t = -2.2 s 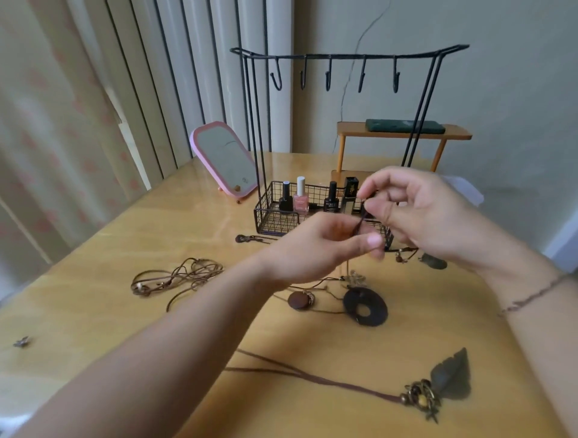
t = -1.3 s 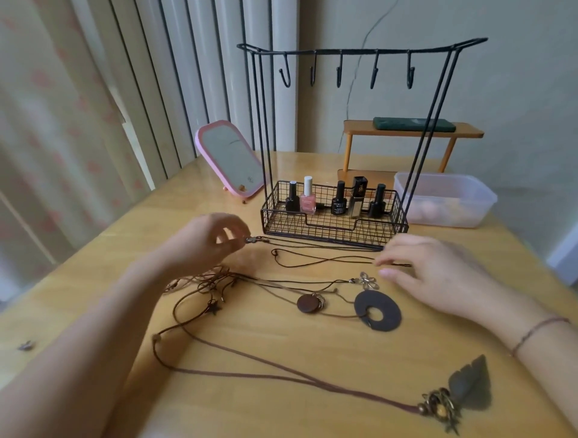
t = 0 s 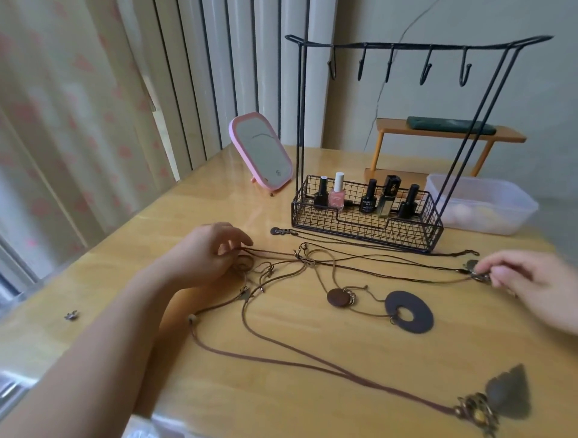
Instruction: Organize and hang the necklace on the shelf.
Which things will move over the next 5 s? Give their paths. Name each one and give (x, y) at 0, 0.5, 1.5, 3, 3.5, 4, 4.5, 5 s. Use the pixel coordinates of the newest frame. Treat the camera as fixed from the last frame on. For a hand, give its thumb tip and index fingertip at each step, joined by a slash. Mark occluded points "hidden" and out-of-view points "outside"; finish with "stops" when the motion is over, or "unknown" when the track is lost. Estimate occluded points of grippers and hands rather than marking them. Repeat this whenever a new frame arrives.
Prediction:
black cord necklace with metal flower: (481, 275) (431, 276) (490, 316) (458, 309) (383, 284) (453, 283) (429, 279) (433, 277)
left hand: (236, 251)/(254, 247) (306, 260)/(311, 252) (288, 236)/(298, 223) (264, 235)/(277, 226) (261, 243)/(271, 232) (252, 241)/(267, 220) (254, 248)/(279, 231) (262, 239)/(283, 247)
right hand: (492, 274)/(478, 274) (423, 282)/(424, 281) (311, 247)/(300, 242) (294, 282)/(286, 269) (381, 282)/(387, 295) (462, 286)/(464, 299) (422, 312)/(459, 318) (410, 303)/(461, 309)

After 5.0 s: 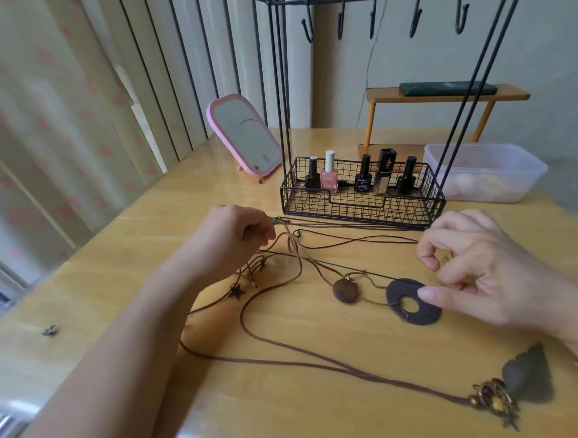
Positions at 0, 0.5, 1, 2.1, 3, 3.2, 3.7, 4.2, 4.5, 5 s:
cord necklace with dark ring pendant: (412, 302) (412, 302) (412, 302) (355, 289) (408, 297) (394, 300) (391, 297) (459, 229) (461, 267) (346, 286)
black cord necklace with metal flower: (438, 256) (422, 288) (440, 264) hidden (446, 311) (446, 311) (446, 311) (446, 311) (446, 311) hidden
left hand: (250, 230)/(273, 237) (266, 254)/(282, 222) (260, 253)/(295, 211) (261, 276)/(309, 229) (267, 272)/(312, 220) (262, 273)/(310, 223) (262, 269)/(315, 215) (268, 274)/(316, 235) (314, 285)/(321, 258) (316, 276)/(319, 273)
right hand: (414, 287)/(470, 288) (425, 267)/(468, 275) (423, 271)/(414, 259) (333, 296)/(340, 287) (343, 248)/(336, 247) (339, 265)/(316, 246) (375, 308)/(361, 272) (476, 229)/(440, 206) (450, 260)/(420, 257) (366, 265)/(359, 270)

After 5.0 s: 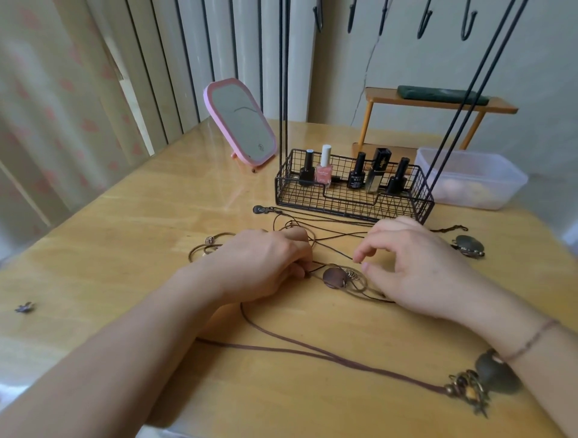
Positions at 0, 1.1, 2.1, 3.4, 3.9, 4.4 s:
cord necklace with dark ring pendant: (336, 278) (389, 274) (390, 289) (377, 304) (381, 291) (412, 277)
black cord necklace with metal flower: hidden hidden hidden (383, 318) (365, 312) (388, 308)
left hand: (306, 267)/(310, 265) (259, 173)/(261, 178) (293, 205)/(293, 207) (270, 188)/(270, 194) (267, 199)/(269, 205) (269, 252)/(267, 259)
right hand: (357, 259)/(350, 263) (355, 272)/(356, 280) (298, 207)/(302, 208) (395, 318)/(363, 236) (394, 303)/(387, 293) (411, 263)/(399, 242)

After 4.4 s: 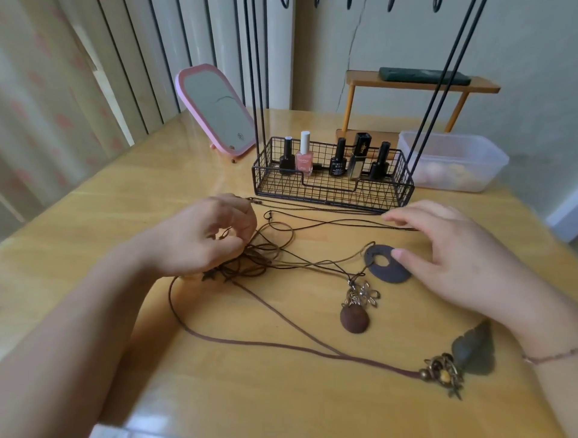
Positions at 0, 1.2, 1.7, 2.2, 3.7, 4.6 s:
cord necklace with dark ring pendant: (387, 263) (380, 262) (369, 257) (358, 257) (360, 257) (251, 152)
black cord necklace with metal flower: (365, 294) (371, 287) (372, 288) (371, 276) (406, 278) (441, 310)
left hand: (240, 243)/(239, 251) (346, 283)/(346, 280) (355, 285)/(347, 280) (337, 266)/(338, 268) (343, 270)/(326, 258) (236, 161)/(241, 157)
right hand: (387, 248)/(376, 228) (384, 266)/(407, 286) (364, 264)/(373, 273) (371, 269)/(378, 275) (365, 237)/(366, 251) (378, 273)/(391, 280)

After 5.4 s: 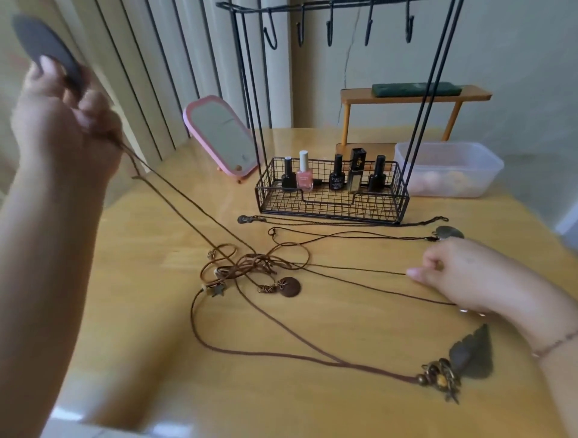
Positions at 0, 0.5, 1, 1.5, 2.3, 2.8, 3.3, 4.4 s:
cord necklace with dark ring pendant: (187, 225) (166, 239) (148, 253) stops
black cord necklace with metal flower: (471, 311) (457, 298) (466, 300) (462, 305) stops
brown cord necklace with leaf pendant: (459, 363) (459, 363) (459, 363) (433, 360) (362, 346) (398, 286) (514, 258) (371, 258)
right hand: (402, 266)/(437, 285) (413, 254)/(433, 256) (333, 265)/(339, 274) (353, 326)/(360, 317) (334, 377)/(346, 338) (370, 205)/(368, 218) (475, 184)/(478, 195) (307, 190)/(308, 210)

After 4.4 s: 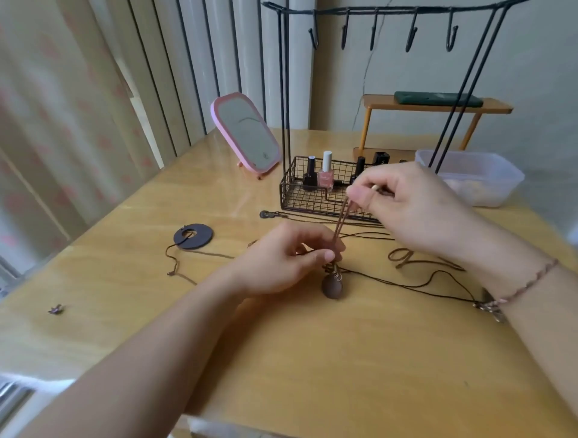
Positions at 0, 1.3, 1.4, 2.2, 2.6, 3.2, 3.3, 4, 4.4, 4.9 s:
cord necklace with dark ring pendant: (192, 237) (192, 237) (192, 237) (200, 237) (198, 237) (213, 240) stops
brown cord necklace with leaf pendant: (402, 256) (494, 281) stops
left hand: (333, 249)/(341, 248) (319, 276)/(312, 263) (325, 287)/(317, 269) (303, 236)/(304, 246) (271, 205)/(274, 208) (333, 292)/(337, 280) (331, 290)/(333, 284) (353, 261)/(338, 225) (352, 268)/(346, 268) (343, 261)/(349, 241)
right hand: (345, 186)/(345, 205) (334, 273)/(330, 272) (330, 265)/(327, 263) (352, 280)/(363, 289) (388, 331)/(389, 332) (351, 312)/(348, 302) (350, 318)/(348, 305) (368, 243)/(367, 247) (380, 233)/(377, 229) (356, 266)/(363, 230)

